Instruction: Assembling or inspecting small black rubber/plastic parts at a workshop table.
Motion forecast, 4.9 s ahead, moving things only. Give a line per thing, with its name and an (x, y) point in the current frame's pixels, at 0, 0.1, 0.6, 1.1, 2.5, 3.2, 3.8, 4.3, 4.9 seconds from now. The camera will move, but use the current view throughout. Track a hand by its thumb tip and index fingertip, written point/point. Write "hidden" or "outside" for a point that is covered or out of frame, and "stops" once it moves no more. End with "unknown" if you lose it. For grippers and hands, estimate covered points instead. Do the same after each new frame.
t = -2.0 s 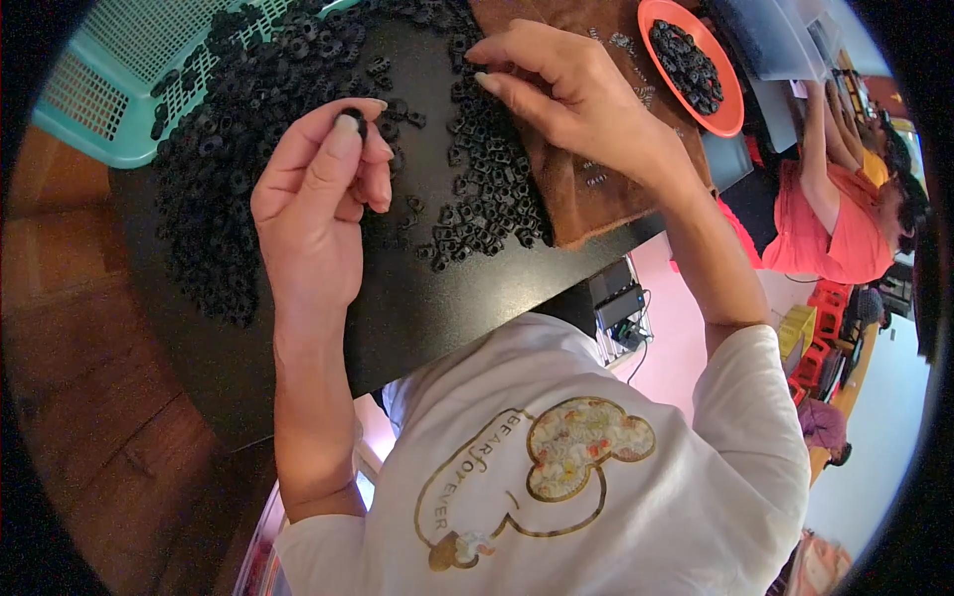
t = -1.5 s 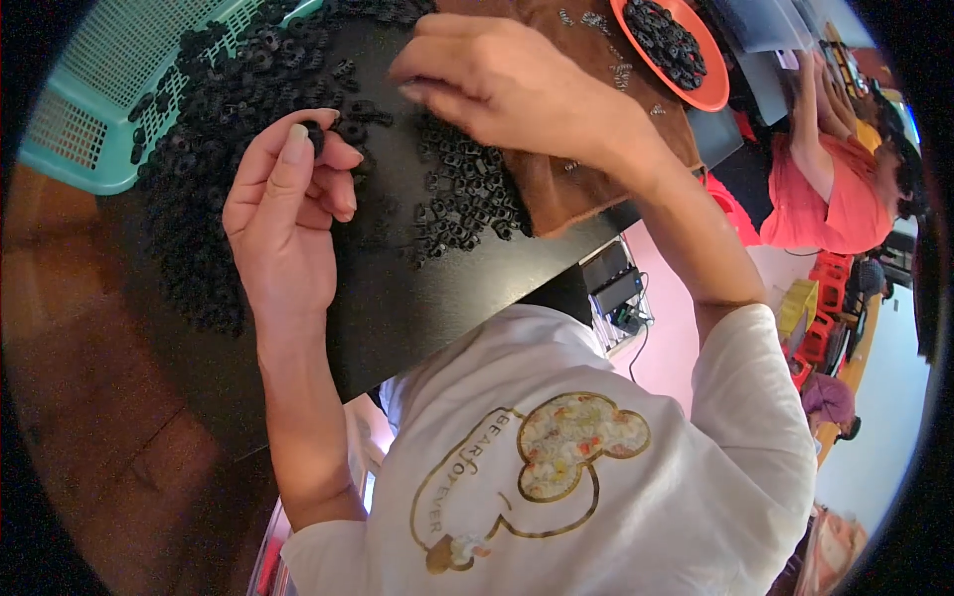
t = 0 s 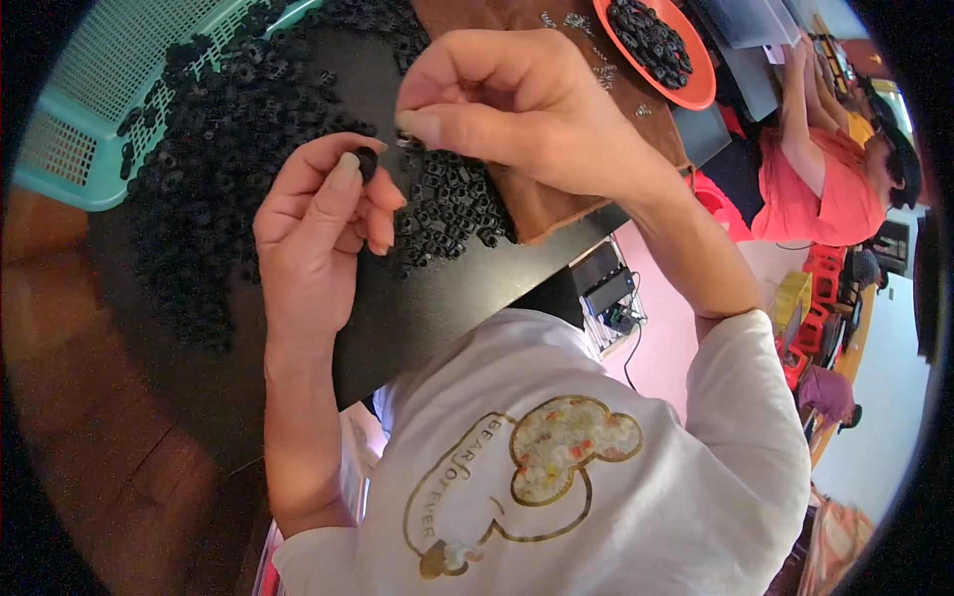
round black plastic ring: (362, 164) (361, 162) (346, 155) (331, 149) (316, 150) (334, 146) (341, 145) stops
small black plastic clip: (405, 137) (375, 129) (349, 134) hidden (335, 124) (339, 132) (340, 129) (348, 138) hidden
left hand: (343, 163)/(370, 145) (340, 161)/(370, 143) (321, 150)/(349, 135) (303, 153)/(331, 132) (285, 150)/(315, 136) (305, 146)/(333, 133) (315, 139)/(335, 128) (320, 138)/(339, 137) (323, 137)/(346, 138)
right hand: (428, 127)/(423, 117) (391, 129)/(391, 122) (366, 135)/(371, 134) (348, 169)/(323, 145) (352, 129)/(358, 122) (350, 130)/(363, 130) (356, 132)/(365, 131) (363, 134)/(357, 119) (361, 133)/(346, 114)

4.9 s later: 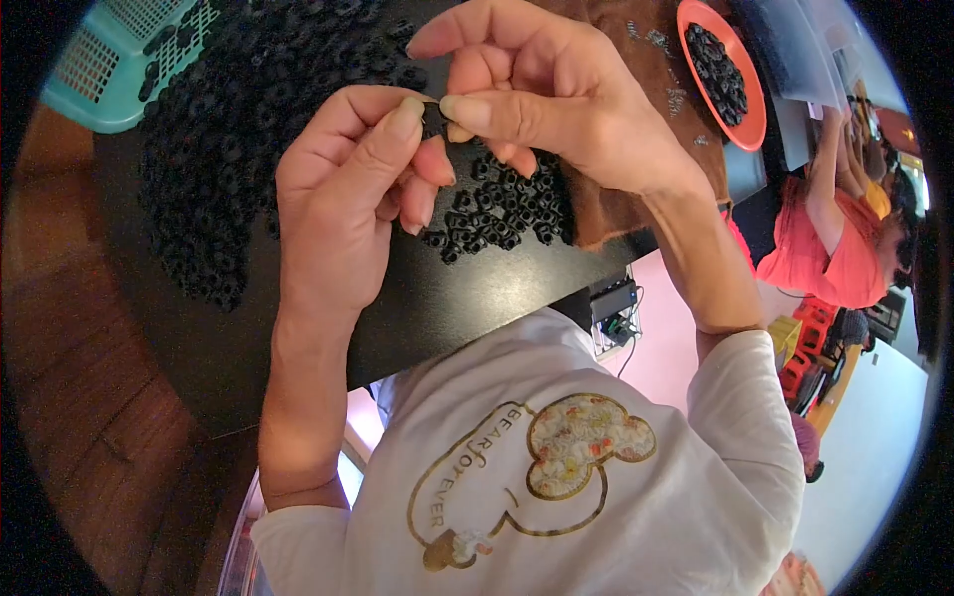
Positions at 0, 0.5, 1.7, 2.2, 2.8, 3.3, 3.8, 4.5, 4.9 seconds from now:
round black plastic ring: (432, 121) (460, 147) (480, 179) (670, 75) hidden hidden hidden hidden hidden
round black plastic ring: hidden hidden hidden hidden hidden hidden (456, 96) (433, 127) (422, 131)
left hand: (404, 106)/(427, 112) (430, 136)/(458, 154) (455, 163)/(479, 174) (410, 140)/(460, 148) (262, 110)/(318, 95) (258, 104)/(309, 92) (378, 105)/(431, 123) (379, 122)/(427, 110) (379, 124)/(428, 120)
right hand: (462, 115)/(439, 84) (485, 111)/(459, 93) (473, 215)/(515, 169) (662, 104)/(680, 72) (660, 69)/(648, 39) (441, 50)/(424, 32) (474, 130)/(458, 78) (482, 146)/(454, 86) (663, 197)/(666, 176)

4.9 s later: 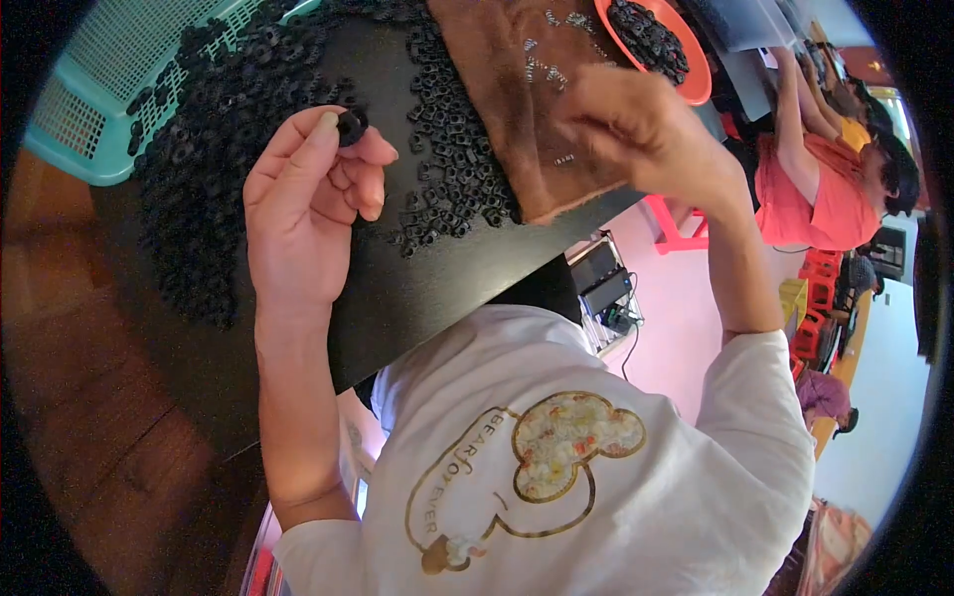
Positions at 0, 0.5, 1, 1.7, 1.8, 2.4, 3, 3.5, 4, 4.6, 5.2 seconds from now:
round black plastic ring: (349, 127) (357, 134) (347, 132) (332, 133) (333, 133) (303, 120) (323, 121) (332, 122) (337, 127) (288, 120) (295, 121)
small metal spring: (563, 159) (560, 118) (343, 110) hidden hidden hidden hidden hidden hidden hidden hidden
left hand: (316, 127)/(352, 118) (327, 129)/(358, 126) (312, 131)/(347, 118) (301, 132)/(330, 130) (301, 131)/(330, 131) (276, 121)/(311, 124) (288, 122)/(323, 124) (305, 125)/(337, 127) (305, 127)/(342, 126) (260, 124)/(299, 127) (270, 122)/(306, 128)
right hand: (577, 140)/(574, 120) (580, 135)/(563, 108) (354, 96)/(352, 100) (342, 135)/(338, 123) (342, 136)/(337, 120) (327, 126)/(322, 102) (340, 87)/(338, 88) (342, 91)/(326, 91) (339, 98)/(313, 90) (405, 127)/(411, 114) (401, 138)/(394, 127)

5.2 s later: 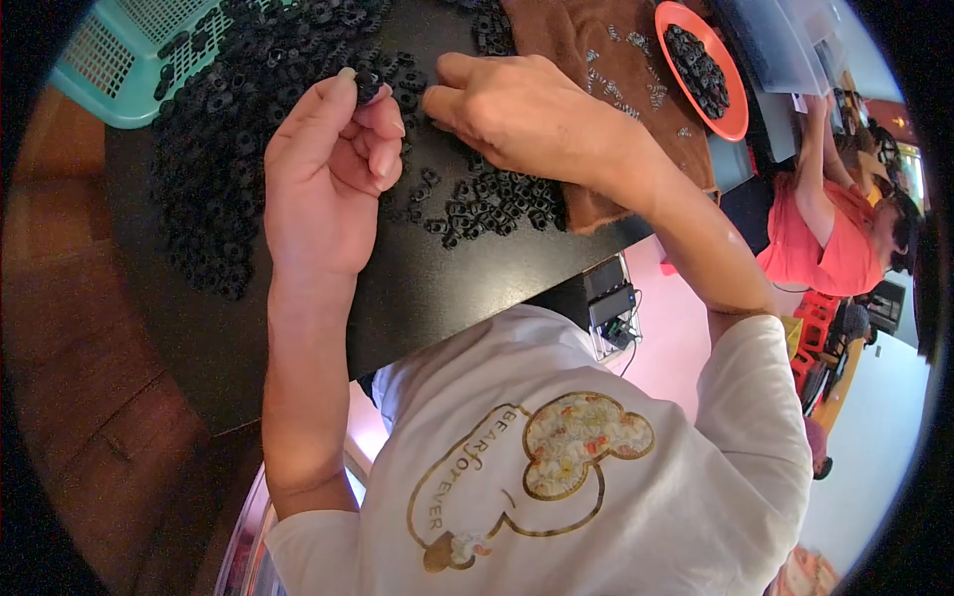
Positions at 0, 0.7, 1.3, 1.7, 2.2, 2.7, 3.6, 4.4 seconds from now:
round black plastic ring: (365, 86) (384, 83) (399, 85) (410, 91) (430, 102) (442, 124) (456, 138) (461, 138)
small black plastic clip: hidden (434, 97) (406, 65) (412, 72) (443, 86) (457, 110) (469, 128) (469, 129)
left hand: (336, 82)/(375, 96) (354, 84)/(384, 98) (367, 91)/(397, 94) (383, 89)/(412, 104) (411, 99)/(436, 111) (425, 116)/(443, 132) (435, 130)/(450, 143) (441, 133)/(455, 144)
right hand: (462, 126)/(455, 113) (454, 113)/(450, 94) (427, 64)/(423, 67) (427, 63)/(423, 69) (459, 78)/(465, 86) (478, 106)/(478, 112) (492, 127)/(490, 136) (484, 129)/(486, 131)

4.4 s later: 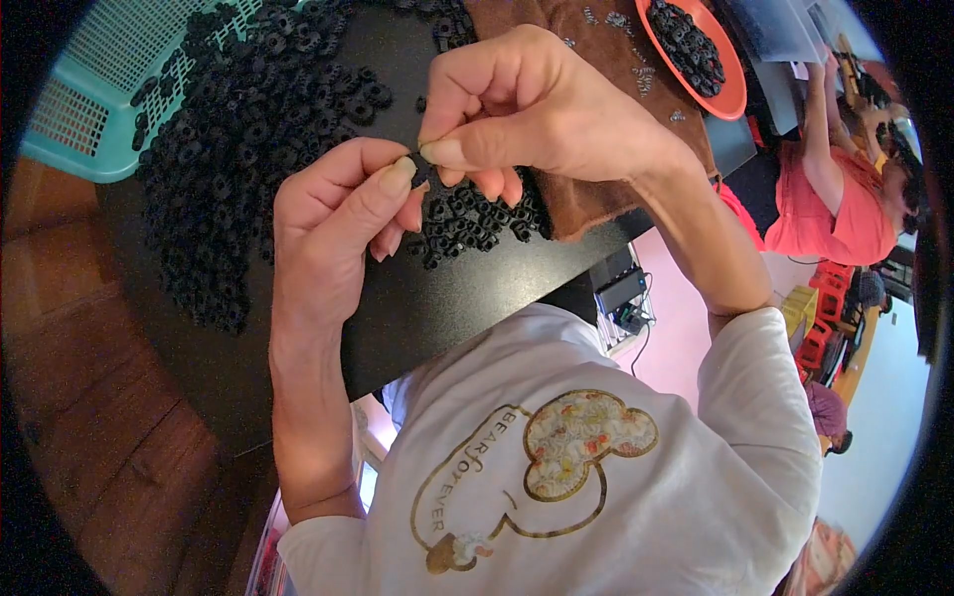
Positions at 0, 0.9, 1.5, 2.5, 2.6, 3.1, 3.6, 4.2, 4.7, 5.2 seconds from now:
round black plastic ring: (419, 168) (409, 159) (436, 183) (688, 39) hidden hidden hidden hidden hidden hidden
round black plastic ring: hidden hidden hidden hidden hidden hidden hidden hidden (383, 117) (358, 133)
left hand: (397, 165)/(417, 171) (388, 156)/(426, 181) (411, 172)/(448, 194) (305, 140)/(357, 142) (275, 136)/(322, 125) (244, 144)/(274, 120) (244, 145)/(272, 118) (251, 139)/(282, 118) (309, 125)/(333, 111) (324, 130)/(380, 138)
right hand: (438, 158)/(442, 158) (418, 199)/(467, 138) (442, 228)/(471, 167) (694, 50)/(696, 31) (692, 46)/(692, 25) (368, 103)/(344, 78) (438, 101)/(435, 76) (416, 111)/(410, 95) (418, 141)/(394, 100) (388, 150)/(367, 116)

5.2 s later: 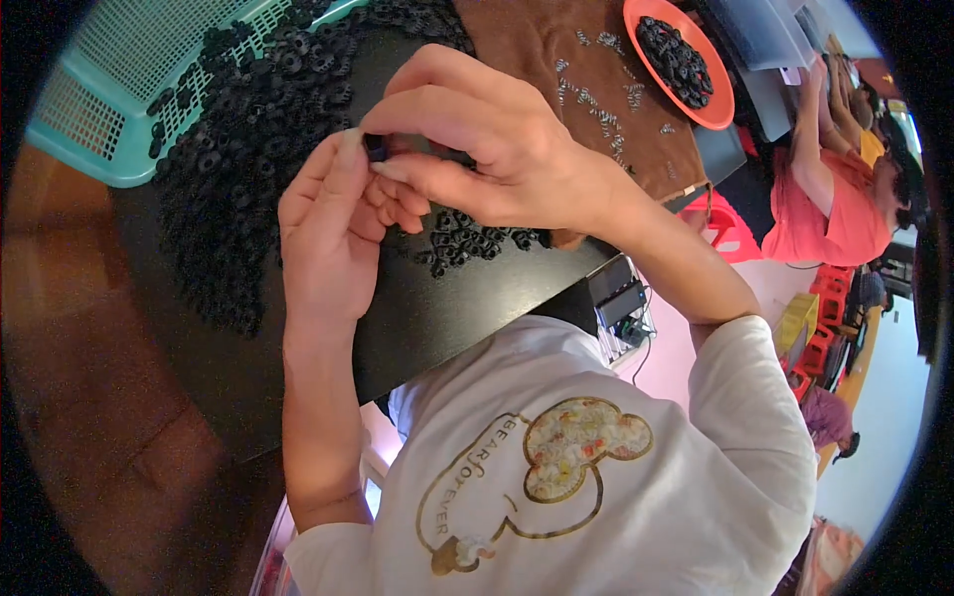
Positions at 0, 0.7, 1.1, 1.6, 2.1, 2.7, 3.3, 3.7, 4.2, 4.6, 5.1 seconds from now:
round black plastic ring: (376, 146) (378, 158) (382, 157) (370, 155) (374, 157) (364, 148) (281, 150) (289, 147) (286, 153) (289, 148) (294, 149)
small metal spring: hidden hidden hidden (488, 97) (373, 140) hidden hidden hidden hidden hidden hidden
left hand: (344, 143)/(394, 151) (352, 153)/(382, 156) (353, 152)/(385, 159) (340, 152)/(377, 162) (341, 150)/(378, 158) (330, 147)/(361, 145) (261, 156)/(289, 148) (266, 152)/(294, 148) (264, 157)/(290, 159) (265, 154)/(291, 155) (270, 152)/(297, 154)
right hand: (403, 161)/(385, 130) (602, 99)/(600, 81) (588, 81)/(584, 68) (503, 109)/(498, 102) (384, 133)/(395, 140) (406, 173)/(389, 136) (470, 75)/(462, 59) (389, 64)/(376, 56) (380, 65)/(356, 60) (409, 69)/(388, 65) (393, 70)/(385, 62)

